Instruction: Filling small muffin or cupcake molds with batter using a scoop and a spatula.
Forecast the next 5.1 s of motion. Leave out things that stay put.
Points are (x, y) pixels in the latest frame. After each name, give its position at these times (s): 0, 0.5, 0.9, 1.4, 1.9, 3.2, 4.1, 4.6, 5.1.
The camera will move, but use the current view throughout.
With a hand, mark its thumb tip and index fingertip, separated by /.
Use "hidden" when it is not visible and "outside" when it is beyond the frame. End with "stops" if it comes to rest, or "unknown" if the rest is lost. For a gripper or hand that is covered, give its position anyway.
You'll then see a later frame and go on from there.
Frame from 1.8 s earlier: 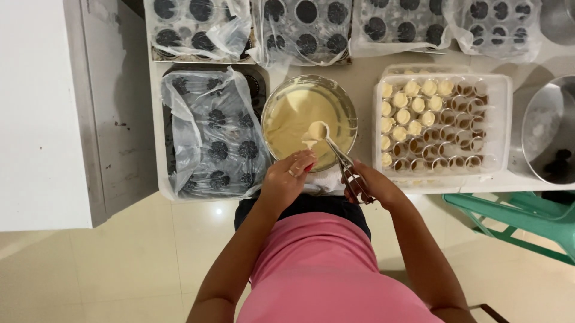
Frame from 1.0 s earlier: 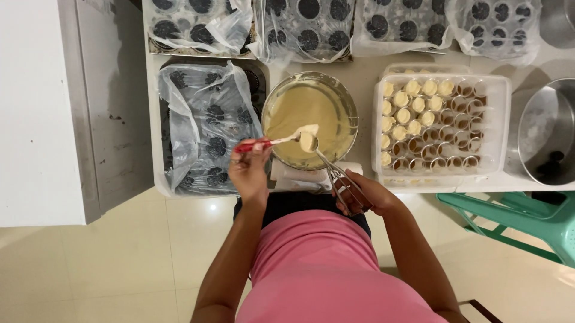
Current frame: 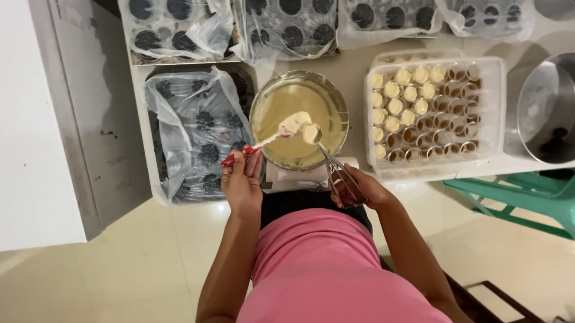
red spatula coated in batter: (267, 141) (260, 138) (259, 134) (260, 137) (257, 141) (254, 143) (256, 142) (257, 140) (259, 139)
metal squeeze-handle scoop: (331, 161) (382, 174) (414, 177) (416, 173) (414, 175) (415, 178) (411, 176) stops
left hand: (237, 155)/(238, 153) (229, 155)/(233, 151) (228, 150)/(231, 147) (227, 152)/(231, 150) (225, 155)/(234, 153) (224, 156)/(230, 155) (224, 155)/(229, 153) (225, 153)/(228, 151) (228, 151)/(231, 149)
right hand: (346, 163)/(331, 186) (397, 183)/(369, 197) (427, 194)/(405, 200) (424, 192)/(419, 196) (420, 193)/(419, 196) (418, 195)/(419, 199) (415, 192)/(421, 197) stops

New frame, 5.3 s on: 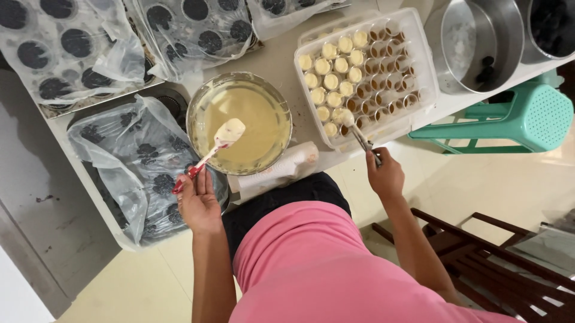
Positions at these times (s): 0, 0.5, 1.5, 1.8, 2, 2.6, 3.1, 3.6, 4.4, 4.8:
red spatula coated in batter: (209, 154) (210, 156) (228, 174) (225, 180) (227, 180) (212, 163) (192, 161) (202, 151) (213, 152) (204, 150)
metal squeeze-handle scoop: (362, 140) (363, 136) (226, 125) (242, 143) (239, 142) (269, 151) (270, 156) (274, 155) (344, 159) (367, 161)
left hand: (182, 179)/(184, 176) (182, 179)/(185, 174) (233, 188)/(230, 185) (231, 186)/(228, 184) (229, 187)/(226, 186) (219, 179)/(215, 174) (172, 179)/(168, 174) (172, 180)/(174, 175) (182, 177)/(188, 172) (174, 176)/(179, 173)
right hand: (369, 152)/(375, 154) (371, 150)/(373, 156) (243, 129)/(250, 130) (237, 137)/(256, 146) (242, 127)/(264, 149) (281, 144)/(282, 169) (283, 148)/(284, 175) (286, 148)/(285, 177) (362, 162)/(342, 181) (381, 169)/(370, 182)

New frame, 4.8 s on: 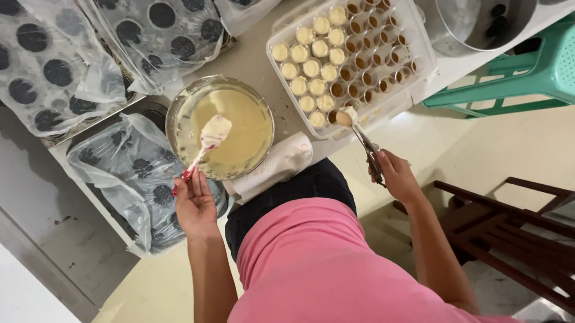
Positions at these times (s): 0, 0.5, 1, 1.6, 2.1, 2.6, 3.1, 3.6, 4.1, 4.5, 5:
red spatula coated in batter: (201, 154) (200, 155) (200, 158) (200, 159) (199, 159) (198, 159) (196, 159) (196, 166) (183, 186) (203, 187) (192, 177)
metal squeeze-handle scoop: (365, 144) (366, 137) (364, 138) (363, 139) (362, 139) (362, 139) (361, 138) (356, 143) (223, 126) (235, 143) (251, 143)
left hand: (176, 183)/(181, 180) (174, 184)/(178, 179) (174, 186)/(177, 183) (173, 186)/(177, 183) (174, 186)/(178, 182) (173, 186)/(177, 181) (170, 186)/(176, 181) (170, 189)/(167, 187) (184, 193)/(178, 188) (209, 199)/(201, 196) (201, 188)/(191, 185)
right hand: (381, 151)/(371, 165) (380, 152)/(379, 164) (376, 154)/(380, 156) (374, 154)/(381, 156) (372, 154)/(382, 157) (372, 153)/(382, 157) (372, 152)/(382, 156) (372, 146)/(348, 166) (224, 123)/(255, 126) (226, 136)/(249, 145) (257, 130)/(273, 156)

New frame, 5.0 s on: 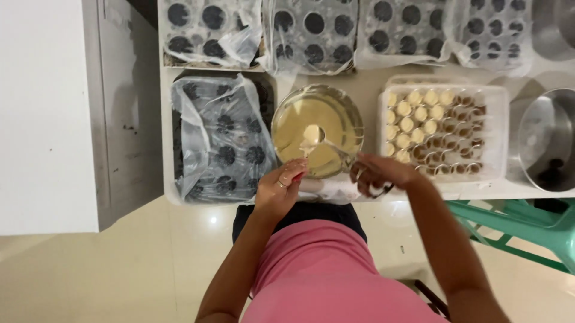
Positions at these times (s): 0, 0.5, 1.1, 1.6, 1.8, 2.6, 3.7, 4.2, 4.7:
red spatula coated in batter: (304, 160) (306, 154) (291, 145) (287, 147) (298, 153) (290, 150) (287, 154) (287, 153) (276, 144)
metal squeeze-handle scoop: (345, 159) (353, 174) (353, 180) (359, 188) (362, 183) (353, 183) (358, 185) (358, 187) (439, 222)
left hand: (301, 173)/(302, 166) (301, 163)/(300, 157) (258, 151)/(261, 150) (255, 155)/(258, 156) (266, 160)/(269, 159) (258, 161)/(262, 160) (256, 164)/(261, 163) (255, 163)/(261, 163) (247, 156)/(252, 156)
right hand: (361, 152)/(355, 181) (367, 174)/(356, 198) (369, 179)/(354, 203) (375, 188)/(358, 209) (376, 184)/(357, 204) (364, 182)/(347, 205) (369, 183)/(353, 208) (369, 186)/(353, 209) (451, 233)/(420, 234)

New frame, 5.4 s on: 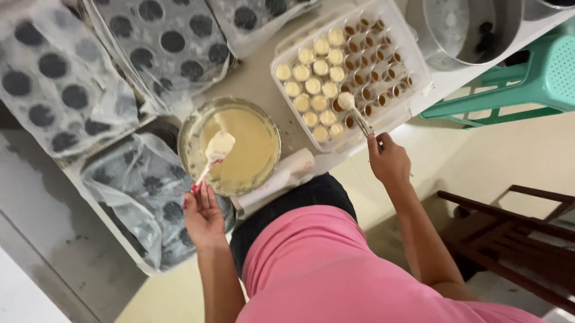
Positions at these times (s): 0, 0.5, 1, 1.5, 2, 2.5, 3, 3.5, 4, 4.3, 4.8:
red spatula coated in batter: (208, 168) (206, 166) (205, 167) (207, 167) (204, 169) (206, 170) (200, 198) (192, 204) (195, 175) (195, 178) (183, 190)
metal squeeze-handle scoop: (362, 123) (363, 121) (362, 120) (366, 118) (365, 117) (312, 138) (213, 133) (224, 157) (257, 150) (258, 158) (250, 171)
left hand: (185, 197)/(192, 193) (184, 194)/(191, 189) (184, 194)/(193, 188) (186, 194)/(193, 189) (183, 198)/(190, 192) (180, 195)/(180, 192) (204, 206)/(203, 202) (198, 212)/(191, 210) (205, 181)/(194, 180) (201, 184)/(194, 180) (182, 196)/(179, 192)
right hand: (371, 136)/(376, 145) (371, 135)/(377, 143) (372, 134)/(378, 141) (374, 132)/(380, 141) (377, 129)/(377, 145) (330, 136)/(318, 160) (211, 131)/(238, 133) (221, 146)/(243, 162) (270, 144)/(268, 170) (270, 152)/(270, 177) (259, 164)/(269, 190)

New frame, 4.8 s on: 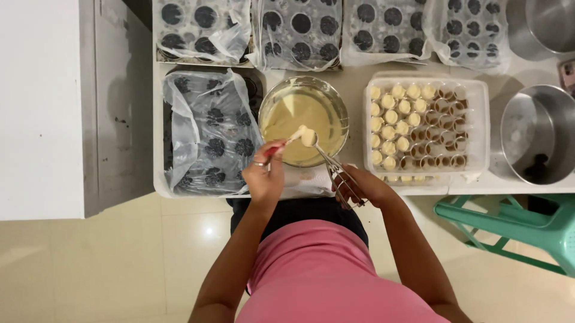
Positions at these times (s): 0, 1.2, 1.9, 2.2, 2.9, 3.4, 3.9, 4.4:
red spatula coated in batter: (284, 144) (276, 141) (268, 143) (269, 141) (253, 133) stops
metal squeeze-handle scoop: (331, 164) (332, 170) (330, 158) (332, 160) (438, 177) (437, 171) (433, 168) (434, 168)
left hand: (280, 149)/(279, 144) (245, 152)/(248, 151) (241, 160)/(246, 159) (241, 161)/(247, 159) (226, 155)/(236, 150) stops
right hand: (345, 163)/(335, 190) (345, 166)/(337, 191) (345, 157)/(332, 183) (347, 159)/(333, 179) (451, 188)/(427, 198) (443, 186)/(432, 199) (438, 184)/(434, 198) (439, 184)/(434, 196)

